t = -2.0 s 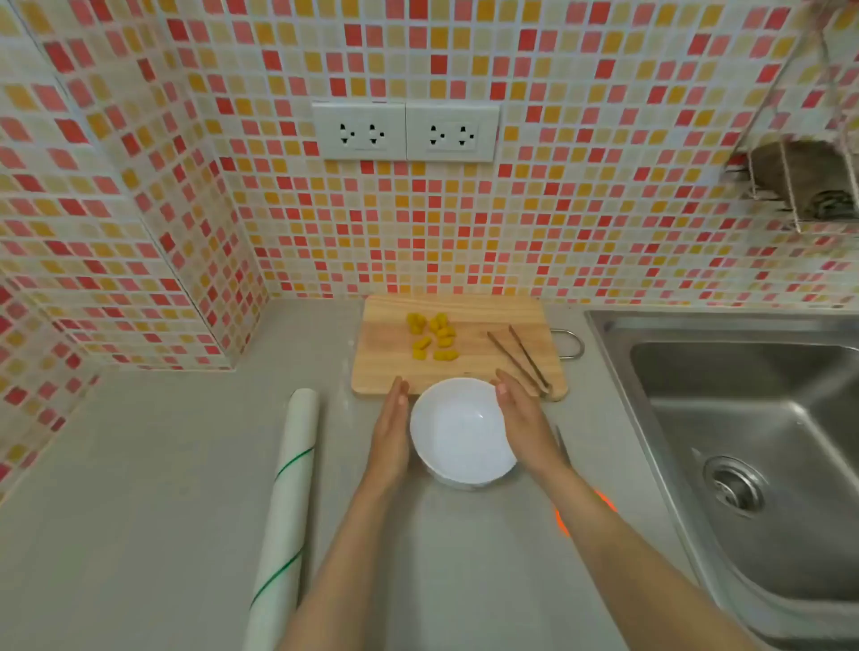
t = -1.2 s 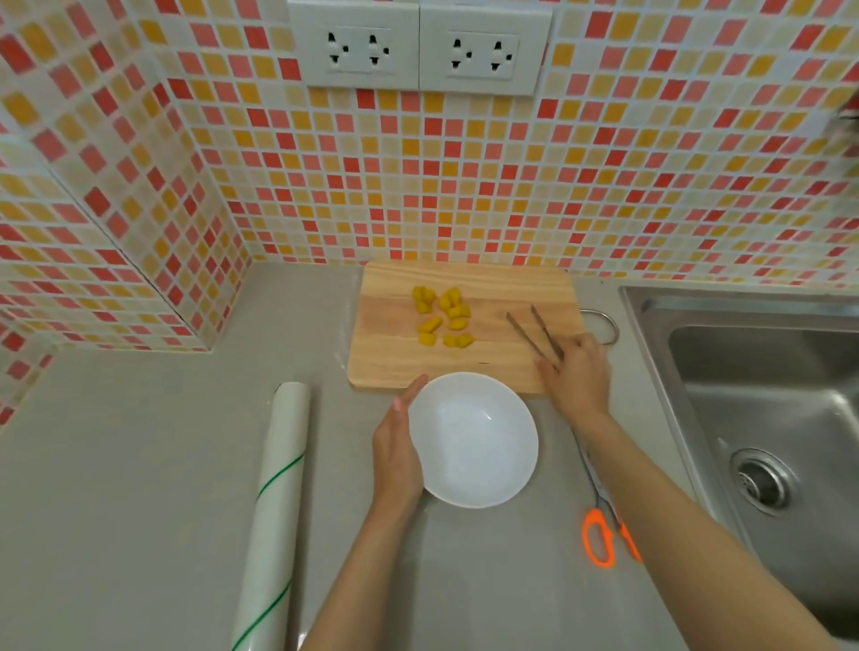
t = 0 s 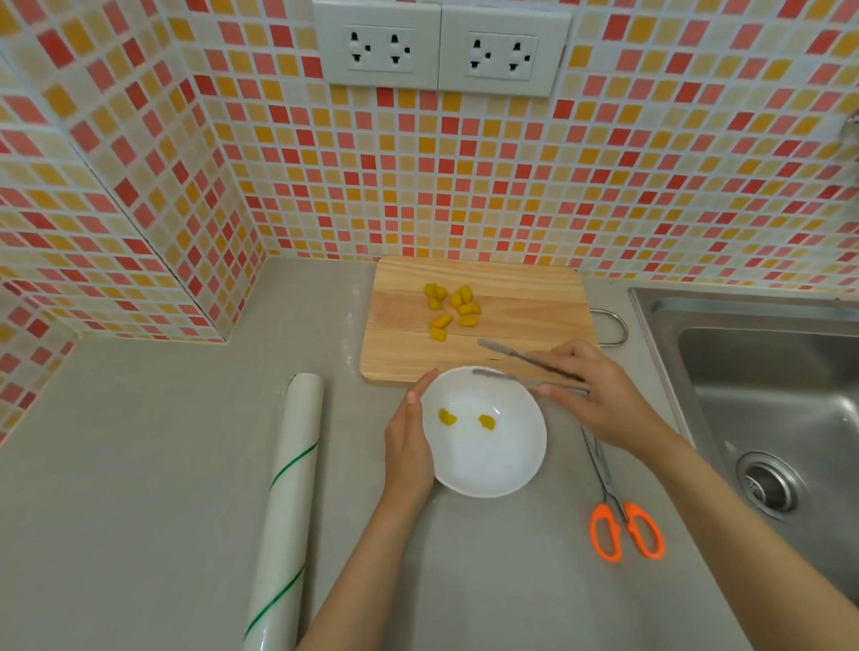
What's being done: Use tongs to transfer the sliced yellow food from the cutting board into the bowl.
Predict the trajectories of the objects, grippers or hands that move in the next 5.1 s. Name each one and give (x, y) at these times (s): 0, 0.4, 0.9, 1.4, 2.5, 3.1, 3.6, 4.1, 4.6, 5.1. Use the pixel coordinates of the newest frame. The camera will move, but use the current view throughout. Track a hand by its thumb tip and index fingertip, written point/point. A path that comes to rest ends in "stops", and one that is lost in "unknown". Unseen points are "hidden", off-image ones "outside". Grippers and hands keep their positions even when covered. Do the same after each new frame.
metal tongs: (533, 370) (504, 316) (505, 333) (535, 368) (512, 348) (503, 328) (466, 324) (519, 361) (536, 328) (481, 302)
yellow food slice: (468, 309) (468, 309) (470, 314) (483, 406) stops
pair of yellow food slices: hidden hidden (471, 329) (471, 329) (484, 331) (460, 456) stops
pair of yellow food slices: (439, 328) (439, 328) (439, 328) (439, 328) (439, 328) (439, 328) (430, 327) (461, 361) (482, 451) (482, 451)
right hand: (537, 388)/(525, 354) (510, 327)/(504, 308) (515, 343)/(507, 325) (548, 387)/(534, 347) (522, 362)/(514, 340) (507, 344)/(504, 314) (479, 329)/(462, 314) (533, 371)/(516, 352) (544, 344)/(536, 319) (490, 311)/(481, 298)

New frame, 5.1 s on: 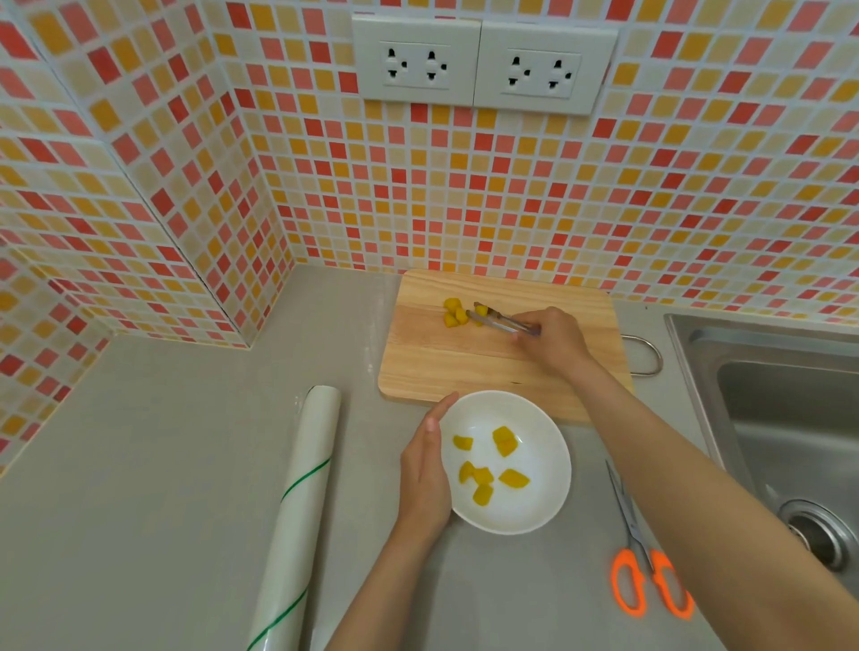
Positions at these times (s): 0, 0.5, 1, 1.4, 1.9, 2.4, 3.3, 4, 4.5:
metal tongs: (506, 322) (540, 393) (527, 323) (471, 318) (497, 333) (544, 400) (527, 379) (563, 341) (476, 309)
yellow food slice: (481, 311) (495, 387) (533, 488) stops
yellow food slice: (452, 321) (452, 321) (452, 321) (448, 317) (463, 319) (480, 450) stops
yellow food slice: hidden (462, 319) (462, 319) (460, 314) (474, 326) (469, 367) (495, 368) (521, 465) (521, 465)
right hand: (515, 332)/(506, 318) (551, 406)/(529, 384) (536, 336)/(525, 311) (485, 333)/(475, 323) (508, 343)/(497, 327) (551, 419)/(530, 385) (535, 393)/(524, 370) (567, 360)/(565, 325) (491, 312)/(479, 306)

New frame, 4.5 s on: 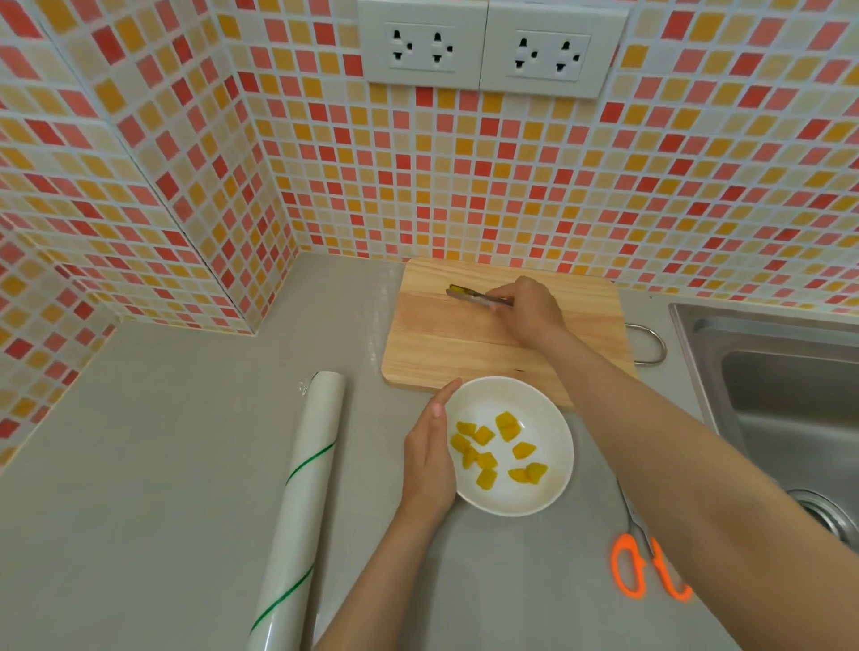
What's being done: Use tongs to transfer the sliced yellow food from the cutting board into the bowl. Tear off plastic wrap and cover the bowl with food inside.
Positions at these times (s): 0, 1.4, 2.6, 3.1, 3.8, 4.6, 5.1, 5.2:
white bowl: (509, 446) (511, 457) (506, 470) stops
metal tongs: (481, 297) (583, 383) (595, 379) stops
roll of plastic wrap: (301, 513) (301, 513) (301, 539) (343, 534) (389, 485) (395, 503) (401, 498) (401, 491)
yellow food slice: (456, 290) (506, 453) (506, 453) (506, 453) (506, 453) hidden hidden hidden
left hand: (436, 400)/(461, 380) (437, 401)/(462, 383) (290, 492)/(311, 475) (267, 482)/(296, 435) (385, 463)/(364, 400) (407, 479)/(387, 403) (415, 465)/(411, 418) (422, 462)/(424, 429)
right hand: (495, 300)/(483, 294) (587, 402)/(587, 377) (303, 530)/(309, 478) (316, 478)/(327, 452) (400, 464)/(398, 445) (442, 362)/(432, 365) (487, 351)/(476, 359) (487, 336)/(476, 345)

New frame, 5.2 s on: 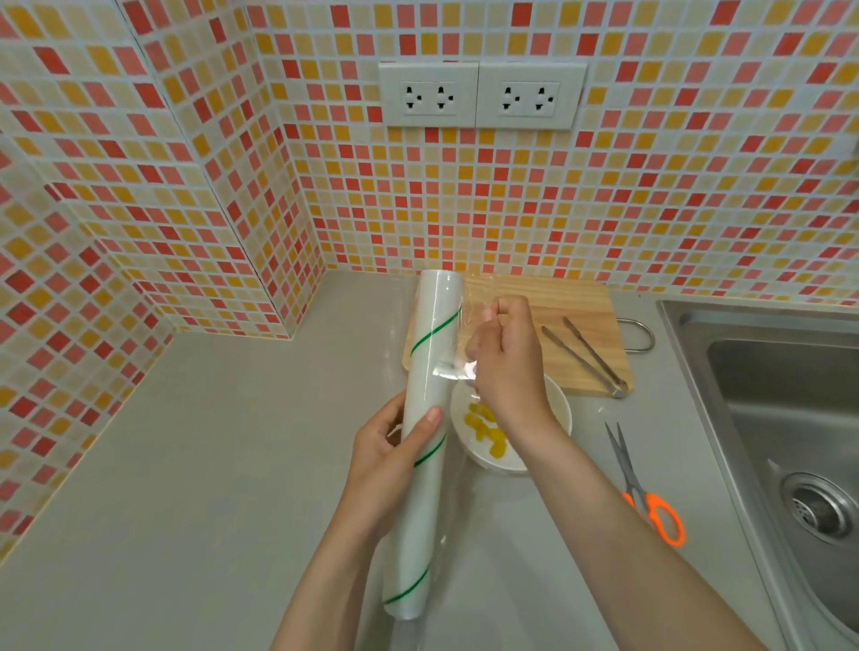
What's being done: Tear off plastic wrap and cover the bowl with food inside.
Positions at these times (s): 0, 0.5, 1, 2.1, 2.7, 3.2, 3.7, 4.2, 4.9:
roll of plastic wrap: (424, 443) (443, 443) (451, 444) (449, 440) (425, 431) (433, 399) (437, 405) (424, 417) (400, 429)
clear plastic wrap sheet: (466, 349) (498, 345) (490, 420) (491, 413) (462, 431) (469, 403) (480, 399) (486, 395) (485, 419)
left hand: (441, 411)/(441, 389) (489, 407)/(475, 400) (490, 393)/(486, 397) (453, 348)/(489, 361) (430, 340)/(465, 347) (460, 331)/(471, 336) (460, 336)/(478, 344) (446, 357)/(444, 363) (416, 360)/(402, 355)
right hand: (488, 308)/(480, 316) (529, 292)/(519, 297) (499, 368)/(499, 385) (522, 388)/(477, 409) (453, 516)/(453, 519) (502, 372)/(466, 389) (494, 337)/(465, 367) (534, 337)/(523, 353) (559, 373)/(545, 370)

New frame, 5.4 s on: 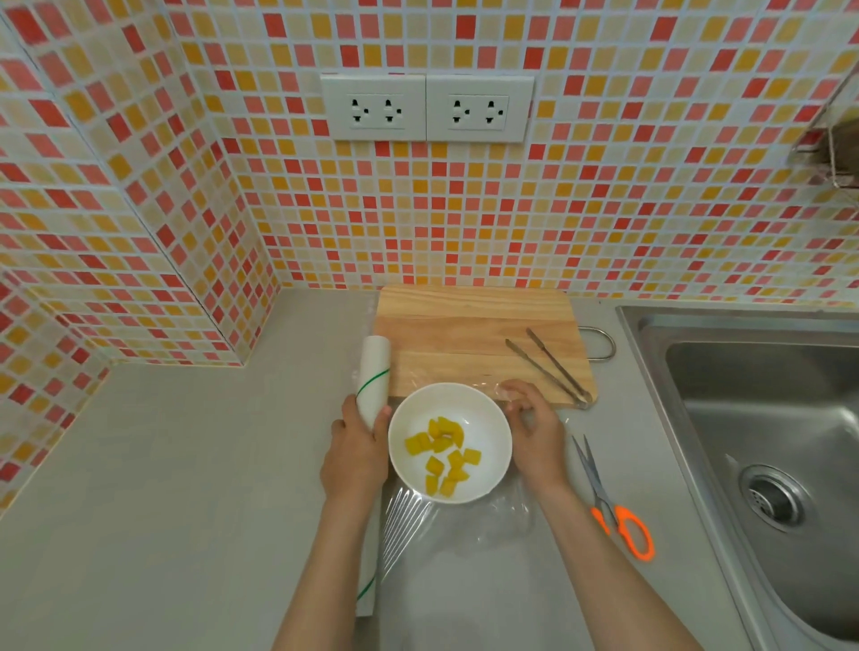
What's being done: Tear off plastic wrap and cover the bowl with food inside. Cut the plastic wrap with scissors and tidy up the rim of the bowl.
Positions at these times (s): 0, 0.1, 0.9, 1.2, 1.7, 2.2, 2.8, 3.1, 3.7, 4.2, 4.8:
roll of plastic wrap: (368, 472) (368, 474) (368, 476) (370, 474) (371, 475) (374, 474) (371, 474) (350, 471) (323, 472) (332, 470) (330, 471)
orange-handled scissors: (604, 499) (604, 499) (604, 499) (604, 499) (604, 499) (604, 499) (604, 499) (604, 499) (604, 499) (605, 512) (594, 522)
clear plastic wrap sheet: (452, 450) (452, 451) (452, 449) (452, 448) (455, 451) (452, 450) (447, 450) (441, 451) (426, 456) stops
left hand: (383, 406)/(354, 395) (383, 405)/(353, 395) (385, 407)/(352, 395) (385, 406)/(352, 396) (385, 408)/(342, 392) (386, 408)/(355, 400) (382, 404)/(363, 401) (363, 418)/(334, 391) (322, 415)/(326, 404) (329, 413)/(345, 419) (329, 420)/(339, 430)
right hand: (511, 409)/(499, 390) (501, 413)/(484, 406) (515, 371)/(507, 369) (467, 352)/(436, 376) (531, 375)/(491, 384) (532, 422)/(512, 399) (457, 506)/(477, 377) (458, 505)/(475, 380) (461, 507)/(471, 381) (588, 522)/(602, 490) (600, 521)/(606, 513)

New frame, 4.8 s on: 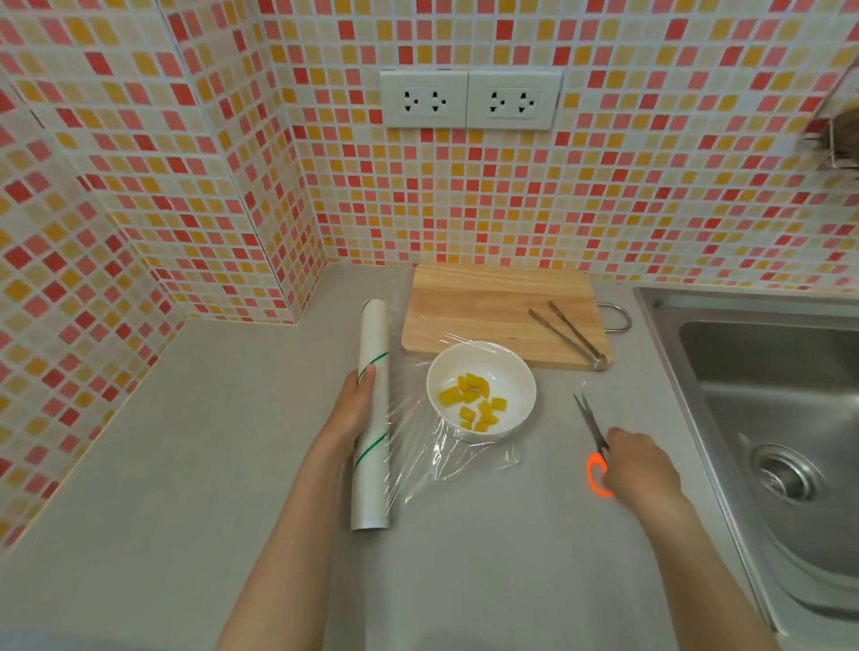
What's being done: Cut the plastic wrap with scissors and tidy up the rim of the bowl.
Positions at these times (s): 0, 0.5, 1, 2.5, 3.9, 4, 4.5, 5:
roll of plastic wrap: (372, 409) (373, 412) (369, 409) (365, 419) (345, 430) (341, 434) (353, 445) (352, 423)
orange-handled scissors: (603, 446) (563, 484) (413, 504) (383, 417) (379, 321) (382, 317) (573, 372) (580, 412)
clear plastic wrap sheet: (460, 400) (454, 404) (447, 408) (442, 401) (434, 378) stops
left hand: (374, 364)/(379, 378) (374, 364)/(379, 373) (370, 366)/(379, 373) (359, 371)/(370, 378) (344, 380)/(358, 386) (339, 384)/(352, 389) (367, 411)/(328, 383) (401, 394)/(382, 364)
right hand: (610, 459)/(616, 455) (559, 493)/(548, 497) (403, 489)/(414, 509) (369, 391)/(389, 428) (365, 305)/(383, 338) (366, 301)/(386, 333) (574, 392)/(583, 390) (595, 426)/(599, 424)

